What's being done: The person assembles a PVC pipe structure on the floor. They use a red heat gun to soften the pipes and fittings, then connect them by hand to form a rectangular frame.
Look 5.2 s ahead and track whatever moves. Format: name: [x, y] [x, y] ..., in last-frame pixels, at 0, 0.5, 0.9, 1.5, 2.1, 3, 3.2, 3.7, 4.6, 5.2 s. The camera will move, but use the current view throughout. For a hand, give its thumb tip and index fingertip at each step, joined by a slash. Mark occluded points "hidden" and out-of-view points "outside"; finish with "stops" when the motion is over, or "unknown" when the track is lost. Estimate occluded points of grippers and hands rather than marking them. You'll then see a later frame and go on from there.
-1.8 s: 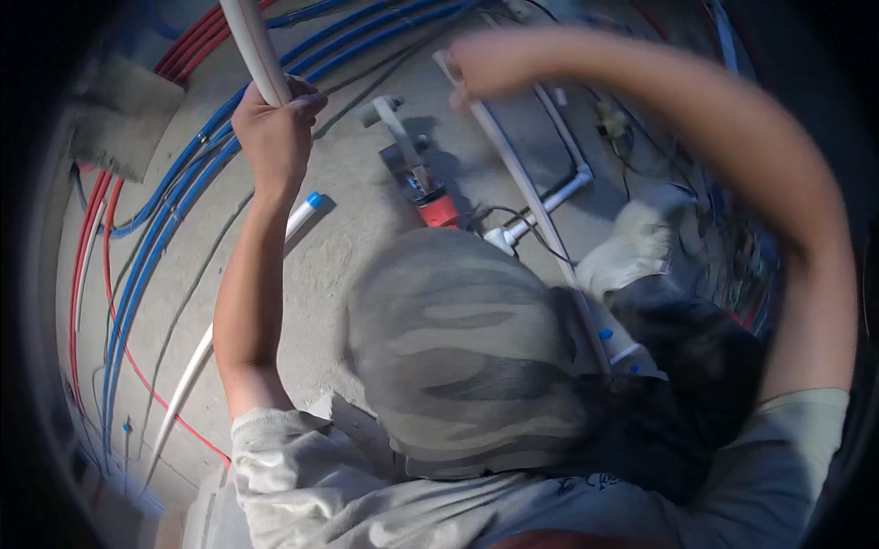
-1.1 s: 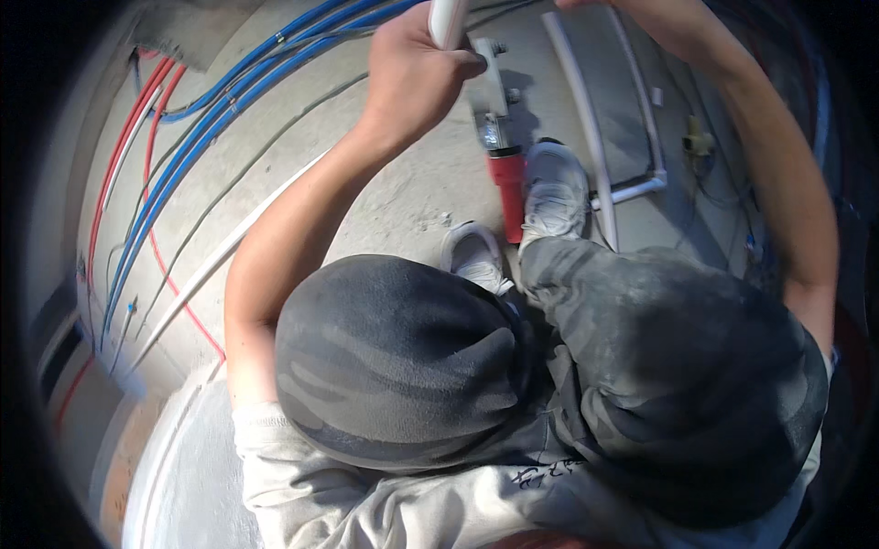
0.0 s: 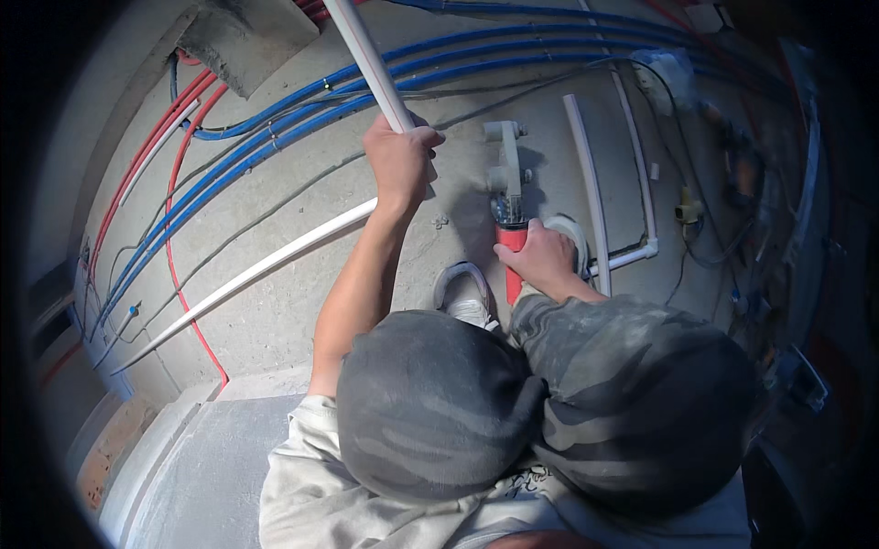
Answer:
short white pipe with elbow fitting: [368, 62] [456, 39] [588, 53] [593, 162] [613, 153] [546, 170] [546, 170] [546, 170] [604, 105] [604, 168]
long white pipe: [268, 264] [268, 264] [268, 264] [271, 251] [282, 231] [269, 224] [260, 237] [254, 259] [242, 269] [236, 257]
red-handled pipe welding tool: [510, 213] [492, 213] stops
small blue pipe cap: [419, 184] [419, 184] [419, 184] [415, 189] [410, 174] hidden hidden hidden [617, 125] [617, 125]
left hand: [435, 131]/[424, 128] [421, 153]/[404, 147] [517, 207]/[477, 168] [378, 220]/[369, 203] [388, 201]/[378, 190] [437, 181]/[438, 182] [364, 205]/[362, 211] [407, 225]/[395, 224] [396, 207]/[390, 190] [390, 187]/[387, 184]
right hand: [501, 249]/[534, 235] [523, 132]/[521, 141] outside [566, 85]/[562, 105] [573, 71]/[564, 75] [503, 161]/[507, 155] [582, 105]/[592, 109] [580, 134]/[580, 116] [591, 45]/[581, 9] [563, 119]/[556, 105]

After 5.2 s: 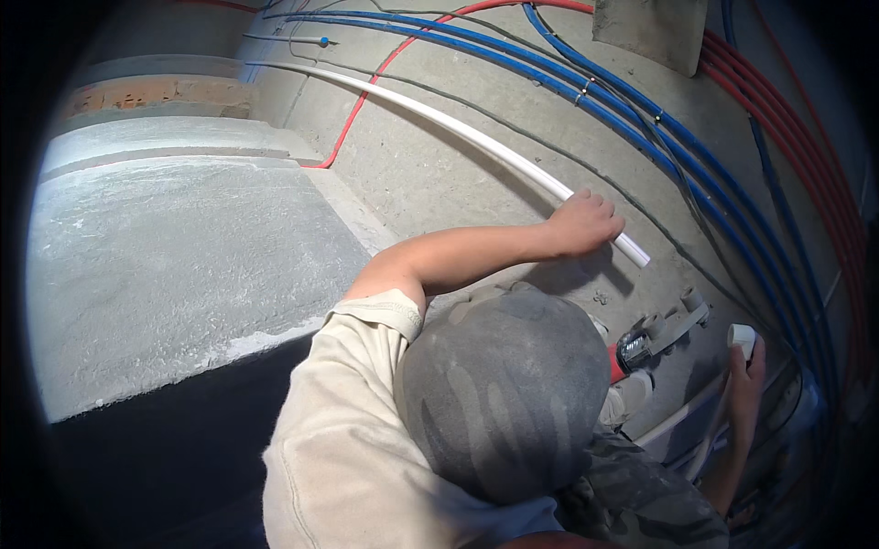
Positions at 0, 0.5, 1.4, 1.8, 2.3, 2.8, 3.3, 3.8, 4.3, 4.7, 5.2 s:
short white pipe with elbow fitting: [716, 423] [722, 401] [798, 334] [816, 432] [817, 368] [783, 350] [788, 367] [768, 354] [782, 371] [779, 364] [771, 359]
long white pipe: [460, 130] [477, 143] [575, 181] [501, 154] [465, 140] [462, 143] [486, 151] [500, 154] [453, 156] [436, 145] [480, 161]
left hand: [605, 234]/[607, 229] [617, 246]/[630, 228] [723, 349]/[683, 363] [564, 216]/[580, 208] [580, 240]/[576, 239] [595, 266]/[583, 249] [633, 285]/[605, 265] [620, 276]/[611, 255] [606, 309]/[586, 288] [588, 289]/[569, 269] [587, 281]/[575, 266]
right hand: [735, 350]/[742, 334] [739, 341]/[741, 320] [765, 364]/[740, 331] [779, 499]/[770, 458] [764, 387]/[757, 383] [728, 386]/[726, 370] [705, 391]/[717, 372] [697, 384]/[689, 372] [696, 380]/[701, 369] [700, 380]/[702, 370] [684, 374]/[684, 368]

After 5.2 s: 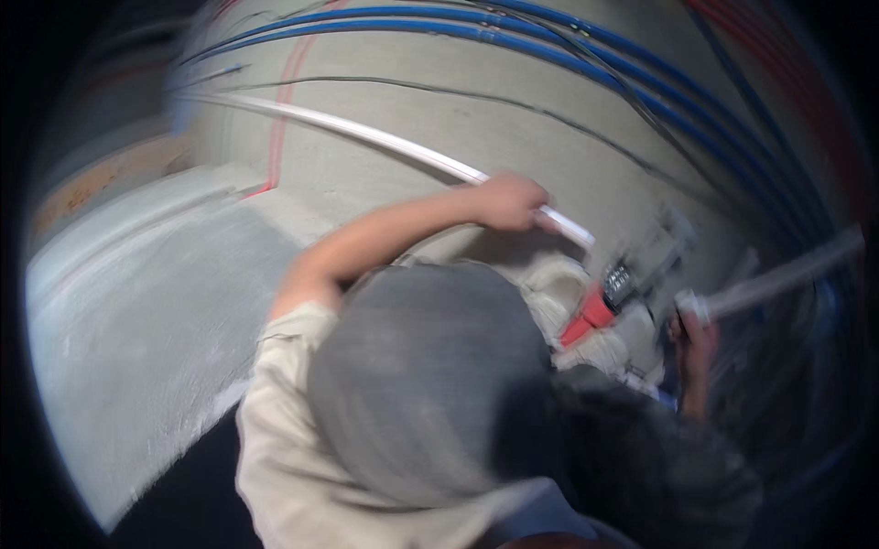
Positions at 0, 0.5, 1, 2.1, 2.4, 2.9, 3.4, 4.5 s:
short white pipe with elbow fitting: [779, 280] [751, 243] [769, 254] stops
long white pipe: [391, 143] [453, 154] [411, 145] [379, 133] [378, 140] [347, 137] stops
left hand: [553, 231]/[537, 218] [580, 238]/[565, 216] [612, 257]/[586, 235] [603, 243]/[583, 223] [613, 246]/[588, 232] [554, 233]/[543, 216] [557, 232]/[539, 214] [553, 229]/[538, 209]

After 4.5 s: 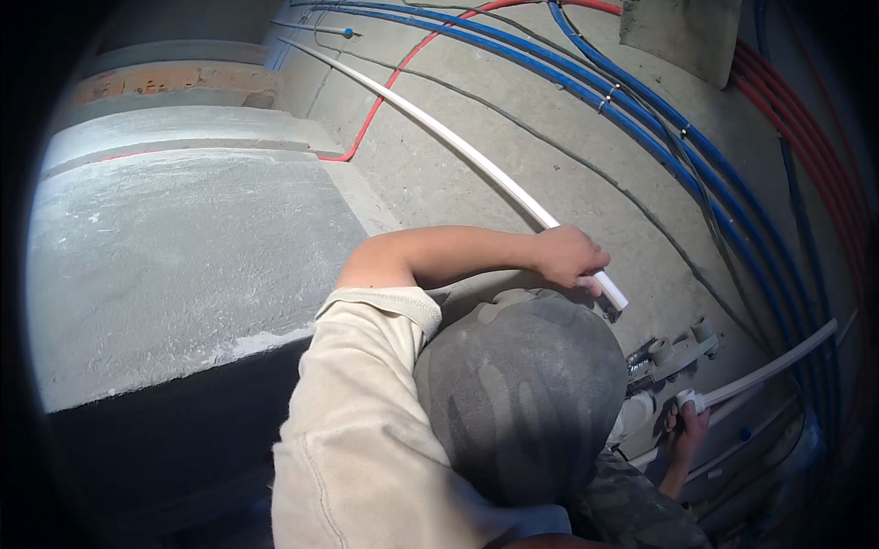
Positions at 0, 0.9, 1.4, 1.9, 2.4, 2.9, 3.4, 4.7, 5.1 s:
short white pipe with elbow fitting: [769, 369] [742, 381] [735, 366] [726, 363] [722, 366] [721, 359] [722, 370] [743, 369] [748, 368]
long white pipe: [460, 145] [558, 234] [564, 233] [560, 231] [559, 238] [565, 235] [555, 247] [546, 241] [544, 239]
left hand: [595, 290]/[588, 269] [617, 335]/[605, 309] [619, 343]/[611, 320] [616, 342]/[610, 323] [612, 346]/[607, 327] [611, 345]/[605, 324] [603, 359]/[595, 334] stops
right hand: [691, 402]/[691, 391] [667, 411]/[670, 400] [657, 409]/[658, 404] [655, 407]/[657, 395] [653, 408]/[658, 392] [649, 407]/[656, 388] [629, 431]/[633, 414] [617, 417]/[629, 400] [613, 415]/[626, 398]

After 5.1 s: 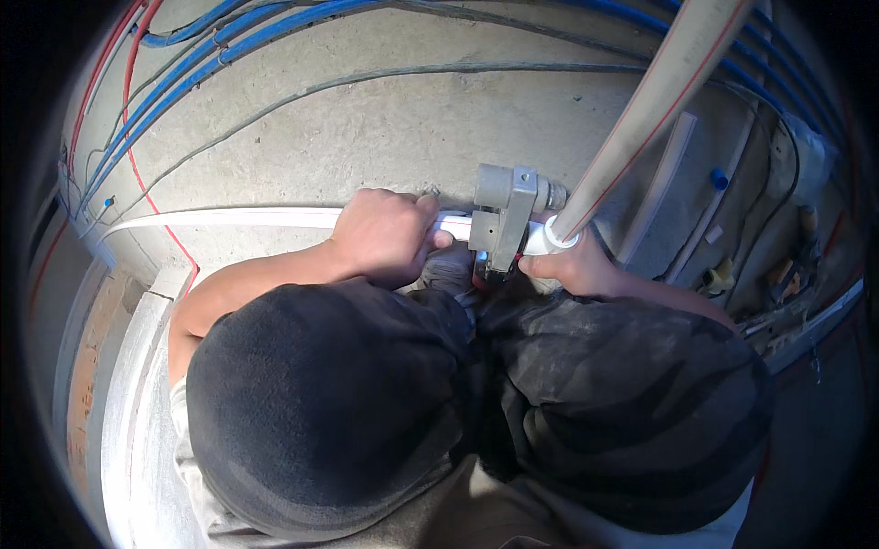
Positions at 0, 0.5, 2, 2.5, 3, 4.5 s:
short white pipe with elbow fitting: [654, 103] [656, 98] [670, 81] [650, 89] [644, 88] [774, 194]
left hand: [445, 236]/[415, 219] [445, 234]/[416, 222] [440, 232]/[439, 209] [440, 227]/[434, 205] [443, 231]/[426, 208] [465, 245]/[433, 222]
right hand: [519, 266]/[526, 232] [521, 260]/[526, 230] [541, 255]/[522, 217] [535, 248]/[533, 226] [551, 250]/[553, 208] [645, 260]/[648, 231]

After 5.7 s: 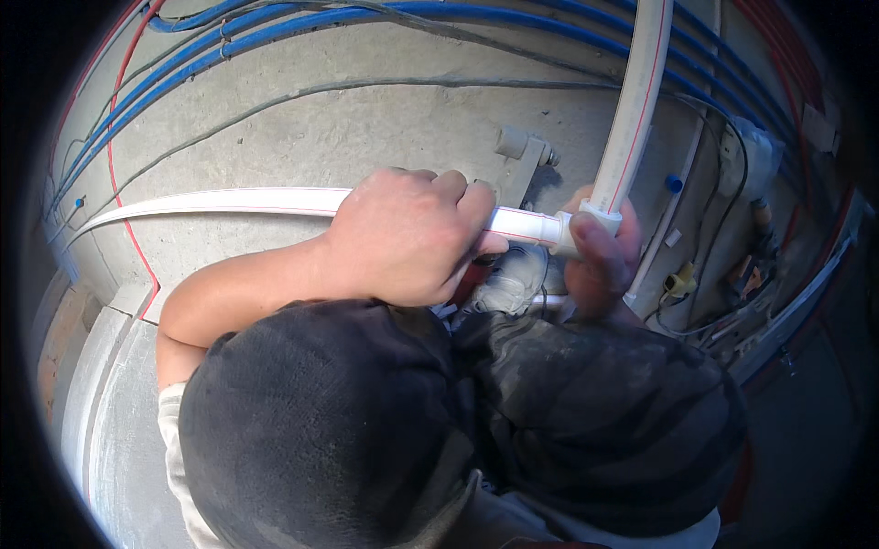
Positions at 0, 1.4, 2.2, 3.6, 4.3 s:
short white pipe with elbow fitting: [636, 103] [588, 126] [773, 247] [778, 136] [830, 410]
long white pipe: [302, 202] [302, 199] [362, 200] [471, 154] [590, 60]
left hand: [491, 244]/[463, 215] [461, 234]/[450, 212] [304, 226]/[269, 205] [301, 173]/[256, 187] [431, 98]/[357, 76]
right hand: [586, 221]/[574, 202] [546, 212]/[543, 185] [596, 260]/[613, 212] [777, 228]/[671, 136] [830, 243]/[799, 140]

